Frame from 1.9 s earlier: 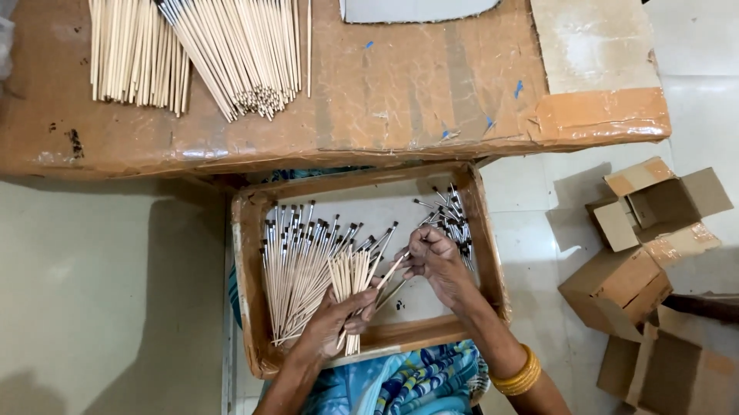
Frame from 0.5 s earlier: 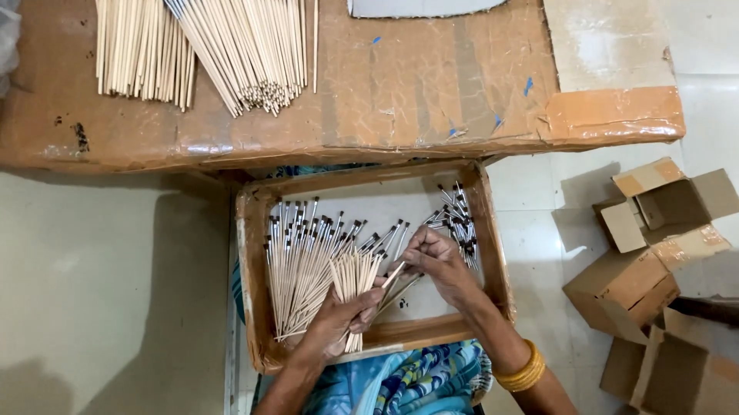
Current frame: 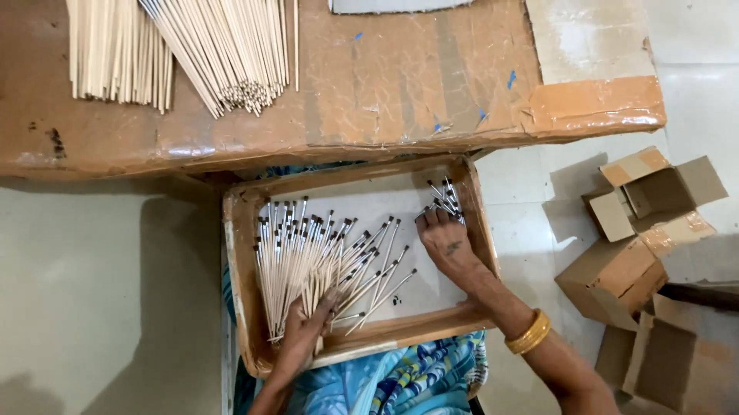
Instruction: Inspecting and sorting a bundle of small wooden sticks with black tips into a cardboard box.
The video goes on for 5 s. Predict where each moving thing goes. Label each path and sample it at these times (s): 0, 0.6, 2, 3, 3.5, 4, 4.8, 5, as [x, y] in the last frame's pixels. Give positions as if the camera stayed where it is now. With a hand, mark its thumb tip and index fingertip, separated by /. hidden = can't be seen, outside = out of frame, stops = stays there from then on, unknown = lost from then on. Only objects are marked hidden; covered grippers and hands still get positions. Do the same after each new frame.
bundle of plain wooden sticks: [316, 294] [333, 289] [357, 291] [381, 298] [338, 285] [349, 286] [316, 285] [333, 288]
black-tipped wooden stick: hidden hidden hidden hidden hidden [386, 275] [361, 287] hidden
left hand: [332, 296]/[340, 298] [351, 298]/[358, 284] [375, 295]/[384, 290] [363, 302]/[379, 284] [354, 287]/[360, 285] [371, 289]/[378, 279] [332, 296]/[339, 289] [353, 292]/[355, 288]
right hand: [430, 232]/[425, 227] [425, 221]/[425, 211] [428, 246]/[423, 248] [425, 228]/[420, 217] [415, 225]/[415, 221] [416, 245]/[417, 244] [388, 201]/[391, 201] [393, 230]/[393, 230]

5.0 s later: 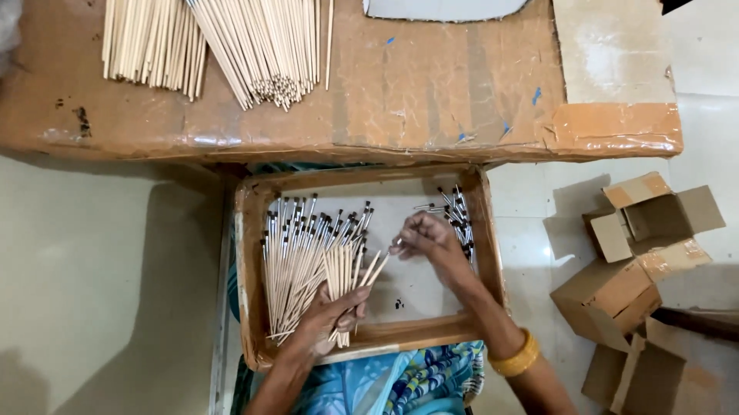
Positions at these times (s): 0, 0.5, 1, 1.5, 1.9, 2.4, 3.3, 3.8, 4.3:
bundle of plain wooden sticks: [342, 285] [347, 289] [339, 282] [349, 286] [353, 286] [328, 297] [353, 289] [370, 302] [330, 297]
left hand: [362, 290]/[364, 287] [375, 295]/[375, 290] [345, 294]/[340, 270] [371, 288]/[384, 281] [380, 295]/[385, 285] [339, 300]/[344, 281] [372, 296]/[381, 288] [369, 312]/[376, 292] [342, 305]/[348, 298]
right hand: [406, 232]/[406, 232] [406, 256]/[406, 259] [425, 212]/[424, 205] [421, 238]/[416, 241] [413, 255]/[412, 258] [425, 238]/[416, 224] [419, 251]/[418, 255] [406, 263]/[406, 266] [437, 217]/[436, 211]

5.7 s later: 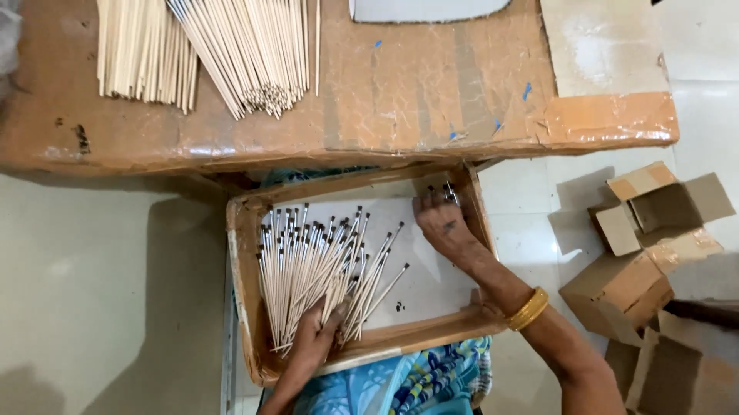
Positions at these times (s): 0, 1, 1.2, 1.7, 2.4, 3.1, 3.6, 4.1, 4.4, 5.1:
bundle of plain wooden sticks: [333, 299] [378, 302] [345, 299] [349, 291] [364, 289] [331, 291] [354, 292] [358, 293] [331, 285] [363, 291]
left hand: [344, 308]/[349, 297] [365, 315]/[375, 284] [347, 307]/[353, 287] [367, 295]/[374, 283] [383, 294]/[390, 286] [344, 298]/[350, 299] [373, 293]/[381, 283] [350, 305]/[355, 280] [342, 294]/[349, 285] [381, 293]/[389, 288]
right hand: [430, 216]/[427, 206] [405, 260]/[401, 265] [430, 212]/[432, 201] [428, 227]/[429, 223] [418, 257]/[417, 260] [422, 202]/[422, 197] [415, 249]/[417, 251] [424, 221]/[425, 223] [432, 201]/[433, 196] [416, 255]/[417, 256]

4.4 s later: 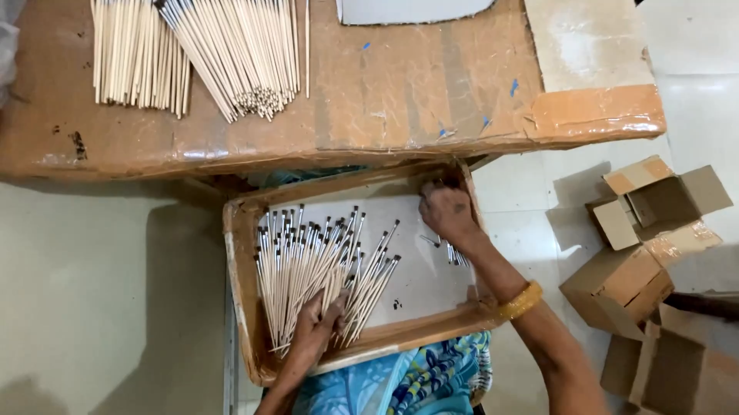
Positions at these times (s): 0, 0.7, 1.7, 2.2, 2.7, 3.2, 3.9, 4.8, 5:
bundle of plain wooden sticks: [330, 293] [360, 297] [349, 295] [355, 295] [339, 300] [346, 296] [358, 297] [344, 298] [361, 296]
left hand: [341, 302]/[348, 293] [378, 299]/[386, 294] [365, 297]/[375, 284] [379, 298]/[384, 291] [347, 311]/[350, 297] [365, 299]/[371, 282] [377, 299]/[385, 291] [359, 305]/[365, 293] [374, 300]/[384, 289]
right hand: [427, 207]/[428, 202] [412, 260]/[413, 261] [420, 235]/[422, 230] [410, 260]/[411, 262] [442, 218]/[441, 215] [442, 220]/[433, 215] [413, 256]/[413, 258] [422, 220]/[425, 215] [420, 249]/[418, 248]

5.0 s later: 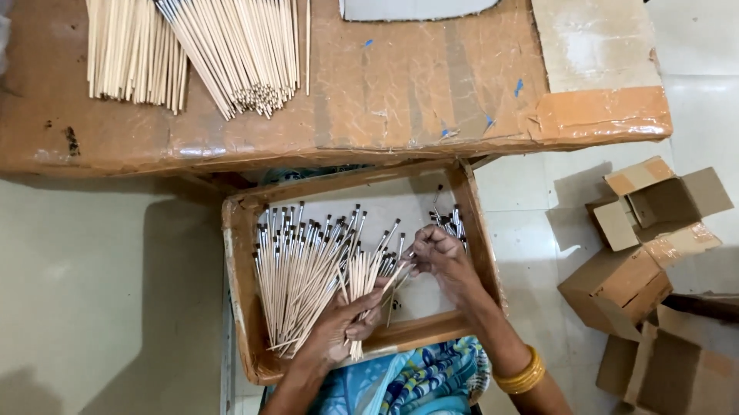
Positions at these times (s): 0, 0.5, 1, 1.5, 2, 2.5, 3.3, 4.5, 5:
bundle of plain wooden sticks: [360, 290] [364, 291] [329, 293] [351, 294] [371, 300] [343, 287] [367, 295] [329, 291] [355, 301]
left hand: [374, 296]/[384, 283] [367, 302]/[375, 285] [344, 297]/[348, 293] [372, 294]/[383, 284] [360, 307]/[374, 275] [350, 294]/[356, 286] [376, 304]/[381, 296] [349, 295]/[343, 279] [372, 301]/[382, 289]
right hand: [421, 244]/[419, 243] [402, 254]/[400, 251] [434, 198]/[431, 188] [414, 251]/[413, 253] [412, 253]/[413, 245] [427, 236]/[430, 233] [408, 264]/[406, 270] [413, 213]/[406, 205] [415, 259]/[410, 260]

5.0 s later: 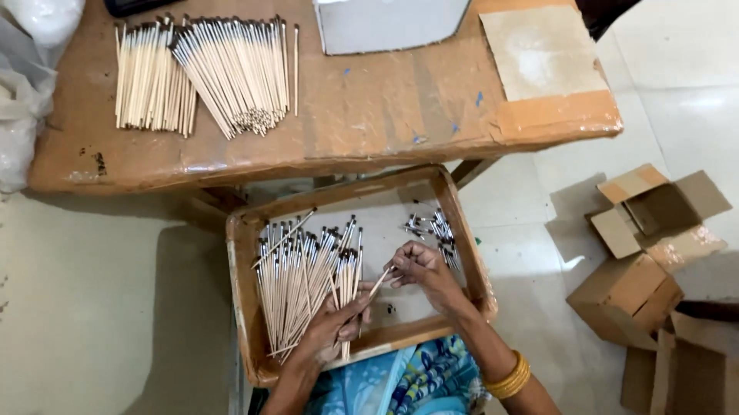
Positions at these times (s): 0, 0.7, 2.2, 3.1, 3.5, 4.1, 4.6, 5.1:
left hand: [362, 298]/[372, 289] [367, 305]/[374, 297] [339, 311]/[343, 292] [366, 307]/[371, 297] [339, 310]/[346, 306] [362, 301]/[374, 293] [369, 304]/[377, 296] [343, 312]/[348, 305]
right hand: [399, 258]/[397, 261] [395, 270]/[392, 276] [417, 242]/[411, 232] [388, 271]/[388, 274] [421, 236]/[412, 229] [405, 257]/[404, 260] [399, 265]/[399, 269] [414, 237]/[410, 229]

